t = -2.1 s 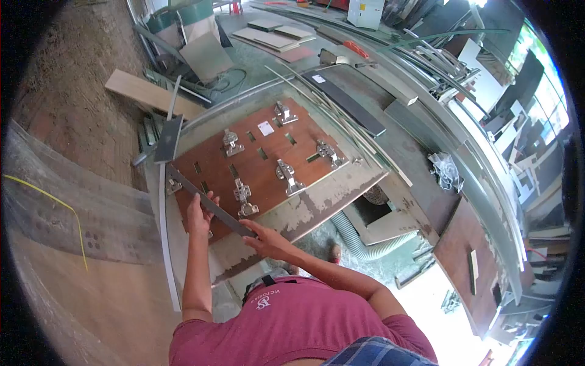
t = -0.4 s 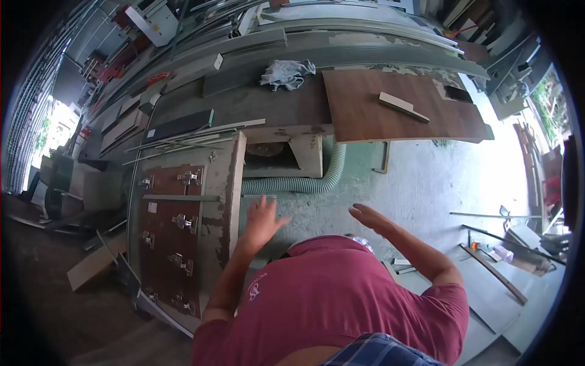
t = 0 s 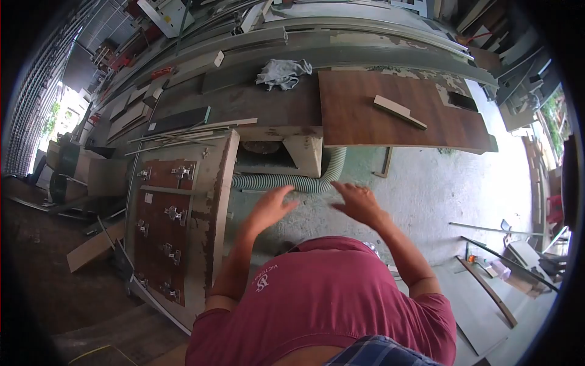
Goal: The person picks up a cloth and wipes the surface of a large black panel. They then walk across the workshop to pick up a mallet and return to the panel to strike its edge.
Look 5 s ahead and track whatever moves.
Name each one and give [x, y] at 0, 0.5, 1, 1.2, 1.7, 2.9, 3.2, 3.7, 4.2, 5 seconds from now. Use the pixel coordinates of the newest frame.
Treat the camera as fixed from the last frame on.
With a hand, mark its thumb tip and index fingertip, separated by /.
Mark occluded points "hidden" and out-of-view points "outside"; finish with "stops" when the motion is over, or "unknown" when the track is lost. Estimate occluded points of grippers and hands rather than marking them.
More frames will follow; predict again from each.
grey cloth: [282, 74] [282, 74] [288, 75] [289, 71] [430, 126] [525, 156] [523, 132] [530, 106] [523, 84] [501, 47]
left hand: [299, 204]/[292, 189] [294, 103]/[287, 92] [285, 67]/[282, 63] [285, 57]/[286, 54] [422, 114]/[429, 109] [525, 154]/[518, 152] [529, 131]/[525, 133] [535, 107]/[532, 106] [526, 88]/[524, 87] [502, 50]/[500, 50]
right hand: [334, 204]/[334, 183] [354, 199]/[351, 187] [355, 145]/[356, 135] [361, 131]/[361, 122] [436, 116]/[418, 106] [533, 152]/[529, 152] [531, 134]/[525, 132] [536, 105]/[530, 105] [526, 80]/[523, 81] [504, 43]/[502, 42]

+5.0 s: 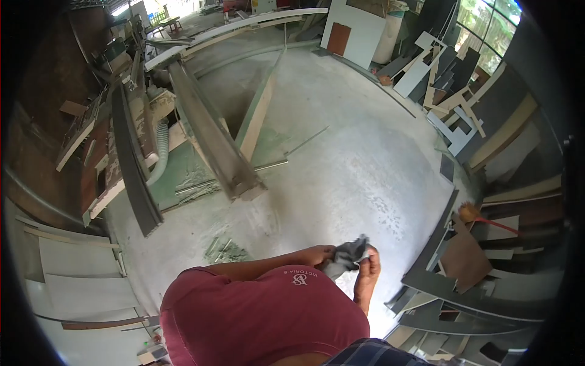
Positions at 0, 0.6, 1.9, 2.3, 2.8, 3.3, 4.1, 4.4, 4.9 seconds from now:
grey cloth: [347, 256] [391, 171] [367, 65] [360, 69] [329, 13] [367, 68] [327, 11] [330, 13] [331, 23]
left hand: [339, 264]/[346, 260] [391, 166]/[389, 176] [348, 57]/[348, 63] [310, 131]/[311, 135] [311, 16]/[306, 19] [306, 82]/[303, 85] [323, 14]/[320, 14] [327, 16]/[322, 16] [327, 24]/[322, 24]
right hand: [362, 257]/[362, 251] [395, 168]/[392, 164] [368, 68]/[365, 60] [362, 69]/[355, 66] [332, 15]/[327, 12] [364, 66]/[363, 66] [328, 12]/[327, 10] [331, 14]/[330, 12] [333, 22]/[329, 22]

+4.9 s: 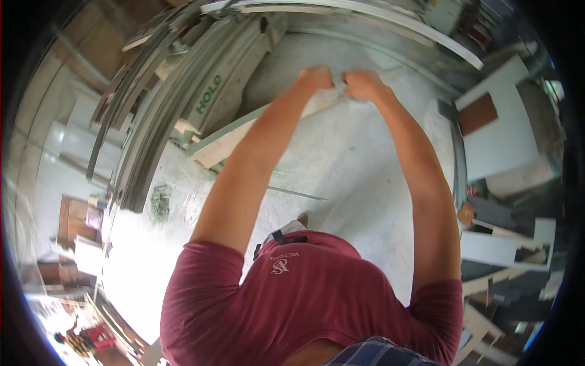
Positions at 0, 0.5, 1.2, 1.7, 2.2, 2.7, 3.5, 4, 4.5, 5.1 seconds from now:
grey cloth: [343, 85] [365, 120] [419, 142] [461, 120] [473, 97] [477, 88] [498, 92] [499, 81] [493, 70] [488, 59]
left hand: [329, 82]/[325, 75] [269, 119]/[266, 113] [400, 137]/[391, 132] [456, 128]/[448, 129] [470, 97]/[467, 97] [474, 83]/[472, 84] [499, 88]/[496, 88] [500, 79]/[497, 79] [496, 72]/[492, 70] [490, 58]/[486, 55]
right hand: [349, 86]/[347, 78] [360, 117]/[361, 110] [416, 143]/[419, 139] [458, 120]/[461, 116] [474, 97]/[475, 94] [477, 89]/[478, 87] [497, 95]/[497, 93] [498, 83]/[497, 80] [492, 73]/[491, 71] [488, 59]/[487, 57]

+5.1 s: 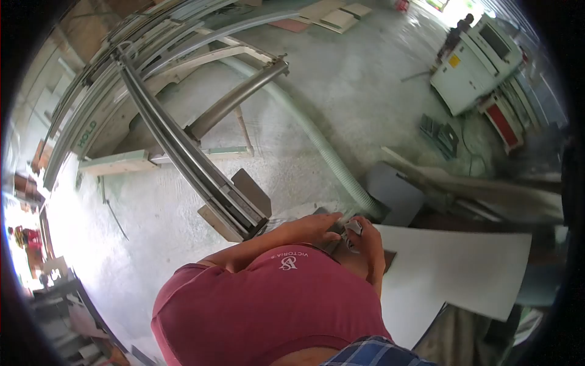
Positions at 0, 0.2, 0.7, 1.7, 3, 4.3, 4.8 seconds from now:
grey cloth: [352, 231] [349, 205] [322, 97] [338, 22] outside outside outside
left hand: [336, 239]/[342, 218] [333, 208]/[332, 186] [303, 118]/[287, 107] [342, 23]/[335, 24] outside outside outside
right hand: [349, 230]/[353, 220] [347, 206]/[350, 195] [324, 100]/[317, 92] [340, 23]/[336, 19] outside outside outside

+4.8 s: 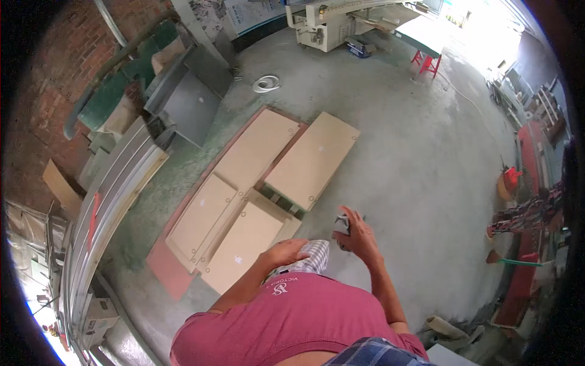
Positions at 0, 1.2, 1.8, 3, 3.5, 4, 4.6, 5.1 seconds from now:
grey cloth: [342, 227] [415, 59] [422, 44] [452, 47] [437, 44] [426, 32] [428, 34] [437, 41]
left hand: [309, 256]/[306, 243] [417, 61]/[412, 59] [425, 45]/[420, 49] [453, 47]/[451, 44] [436, 45]/[434, 42] [426, 32]/[424, 32] [428, 32]/[425, 35] [437, 39]/[436, 43]
right hand: [337, 234]/[343, 207] [416, 55]/[413, 55] [424, 46]/[424, 42] [455, 47]/[451, 49] [457, 44]/[455, 47] [451, 38]/[450, 40] [442, 35]/[439, 34] [438, 41]/[435, 40]

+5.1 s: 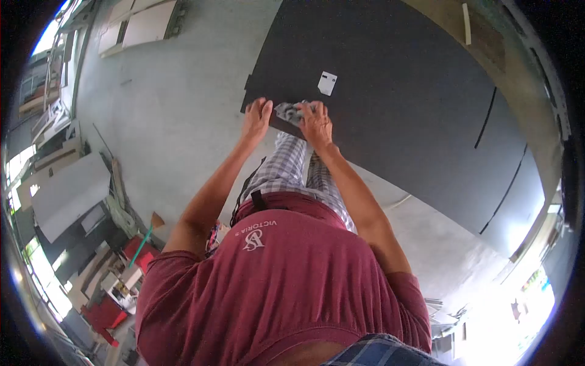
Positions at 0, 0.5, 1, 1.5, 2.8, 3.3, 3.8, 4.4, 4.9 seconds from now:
grey cloth: [292, 113] [440, 234] [292, 63] [439, 247] [372, 54] [465, 143] [394, 50] [473, 72] [424, 117]
left hand: [274, 104]/[270, 103] [292, 95]/[277, 78] [292, 93]/[275, 77] [293, 93]/[277, 76] [296, 68]/[278, 58] [300, 68]/[282, 57] [301, 68]/[281, 56] [307, 67]/[287, 55] [413, 81]/[415, 63]
right hand: [305, 121]/[303, 106] [445, 219]/[452, 221] [301, 74]/[299, 64] [438, 237]/[444, 231] [365, 62]/[364, 52] [462, 134]/[467, 135] [385, 58]/[391, 50] [466, 70]/[473, 67] [409, 123]/[415, 109]

